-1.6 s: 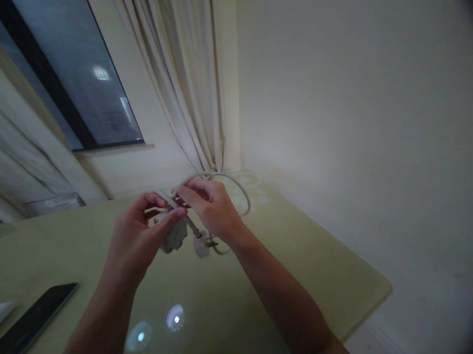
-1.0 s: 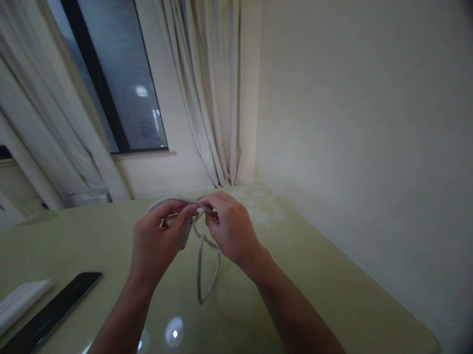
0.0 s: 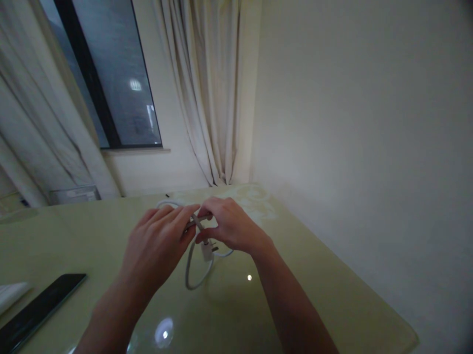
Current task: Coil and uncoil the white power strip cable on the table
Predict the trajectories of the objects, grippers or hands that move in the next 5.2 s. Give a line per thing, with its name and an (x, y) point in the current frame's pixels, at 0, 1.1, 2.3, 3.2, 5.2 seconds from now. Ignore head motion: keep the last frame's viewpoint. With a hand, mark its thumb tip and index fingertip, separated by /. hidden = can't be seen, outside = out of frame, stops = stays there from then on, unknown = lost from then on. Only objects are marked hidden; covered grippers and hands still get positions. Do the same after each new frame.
white power strip with cable: (196, 236) (199, 229) (211, 225) (212, 219) (221, 236)
left hand: (191, 222)/(198, 211) (188, 219)/(199, 205) (210, 215)/(214, 203) (195, 224)/(184, 221) (208, 241)/(203, 254)
right hand: (193, 236)/(199, 221) (200, 225)/(195, 215) (214, 190)/(232, 187) (262, 176)/(265, 176) (267, 168)/(265, 170)

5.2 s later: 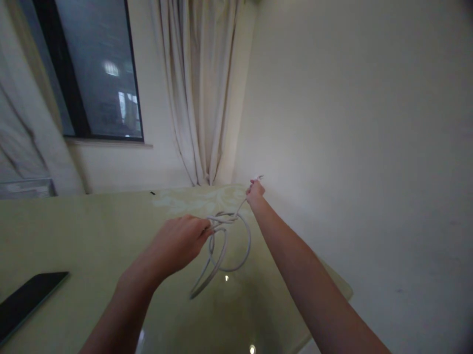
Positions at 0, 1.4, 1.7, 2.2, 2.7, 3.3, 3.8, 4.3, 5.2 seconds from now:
white power strip with cable: (216, 228) (186, 206) (196, 209) (212, 220) (206, 216) (199, 223) (197, 217) (202, 221) (205, 217)
left hand: (209, 230)/(203, 242) (158, 200)/(160, 185) (183, 203)/(183, 189) (203, 200)/(200, 199) (201, 210)/(192, 194) (208, 229)/(204, 201) (202, 215)/(195, 197) (214, 227)/(216, 212) (200, 219)/(196, 220)
right hand: (255, 171)/(252, 173) (217, 184)/(208, 178) (221, 188)/(214, 171) (230, 188)/(221, 174) (228, 200)/(222, 188) (220, 199)/(217, 189) (217, 198)/(215, 195) (230, 185)/(231, 183) (251, 185)/(257, 183)

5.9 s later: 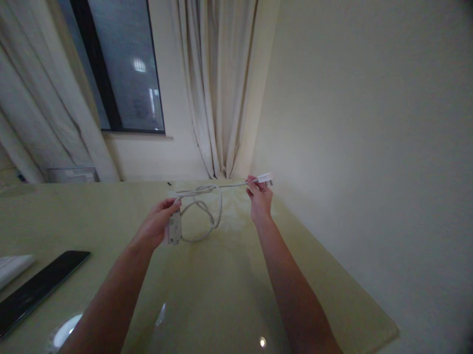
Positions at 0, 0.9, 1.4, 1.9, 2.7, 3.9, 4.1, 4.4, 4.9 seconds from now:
white power strip with cable: (197, 206) (174, 219) (164, 222) (148, 221) (151, 224) (154, 219) (163, 221) (209, 229) (214, 199)
left hand: (186, 203)/(180, 204) (206, 216)/(201, 207) (191, 241)/(199, 217) (168, 241)/(169, 215) (215, 254)/(223, 237) (162, 232)/(153, 226) (175, 226)/(161, 231) (206, 232)/(200, 237) (207, 186)/(218, 197)
right hand: (248, 181)/(249, 178) (207, 236)/(200, 234) (216, 237)/(209, 235) (216, 241)/(210, 240) (220, 238)/(213, 232) (220, 228)/(217, 230) (218, 226)/(217, 229) (213, 232)/(218, 218) (222, 204)/(216, 182)

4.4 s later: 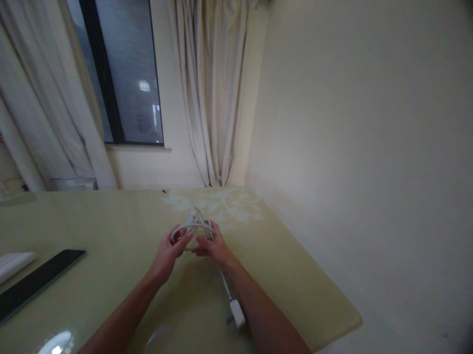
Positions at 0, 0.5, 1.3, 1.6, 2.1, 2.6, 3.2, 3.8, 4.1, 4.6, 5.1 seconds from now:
white power strip with cable: (195, 229) (199, 200) (184, 198) (181, 194) (184, 191) (167, 191) (162, 193) (169, 189) (176, 192) (186, 193) (190, 196)
left hand: (191, 230)/(186, 236) (192, 189)/(203, 199) (188, 184)/(194, 193) unknown
right hand: (198, 232)/(206, 220) (205, 205)/(201, 186) (205, 192)/(202, 200) (202, 195)/(201, 200) (198, 192)/(190, 196) (197, 203)/(197, 196) (208, 200)/(211, 186) (204, 201)/(205, 183) (206, 199)/(205, 180) (208, 200)/(198, 183) (199, 203)/(190, 188)

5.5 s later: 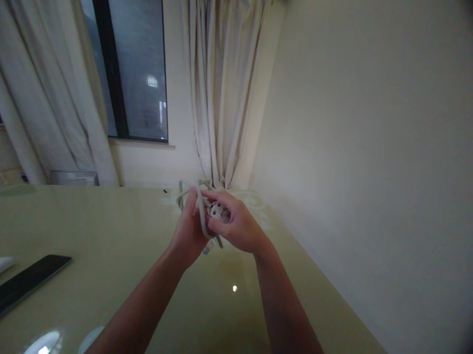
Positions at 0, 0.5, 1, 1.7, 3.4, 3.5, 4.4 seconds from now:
white power strip with cable: (202, 208) (181, 194) (186, 199) (180, 197) (175, 193) (173, 195) (177, 211)
left hand: (196, 183)/(217, 197) (184, 183)/(196, 190) unknown
right hand: (206, 220)/(198, 192) (201, 213)/(196, 196) (204, 208)/(214, 179) (222, 191)/(219, 200) (238, 187)/(231, 185) (233, 190)/(226, 187) (225, 205)/(212, 202)

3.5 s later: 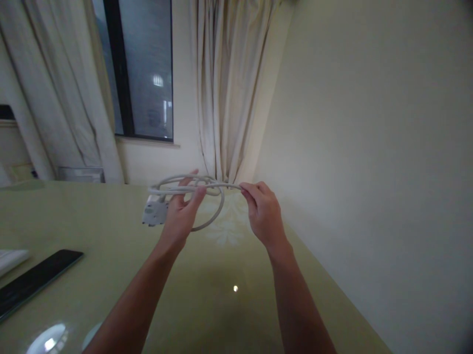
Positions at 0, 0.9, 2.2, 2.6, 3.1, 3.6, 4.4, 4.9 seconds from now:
white power strip with cable: (183, 194) (186, 210) (210, 211) (210, 206) (218, 213) (223, 213) (241, 230) (252, 215)
right hand: (243, 190)/(235, 187) (234, 206)/(221, 201) (223, 214)/(226, 201) (223, 210)/(226, 195) (223, 208)/(229, 193) (228, 211)/(228, 183) (263, 187)/(259, 180) (269, 184)/(265, 173)

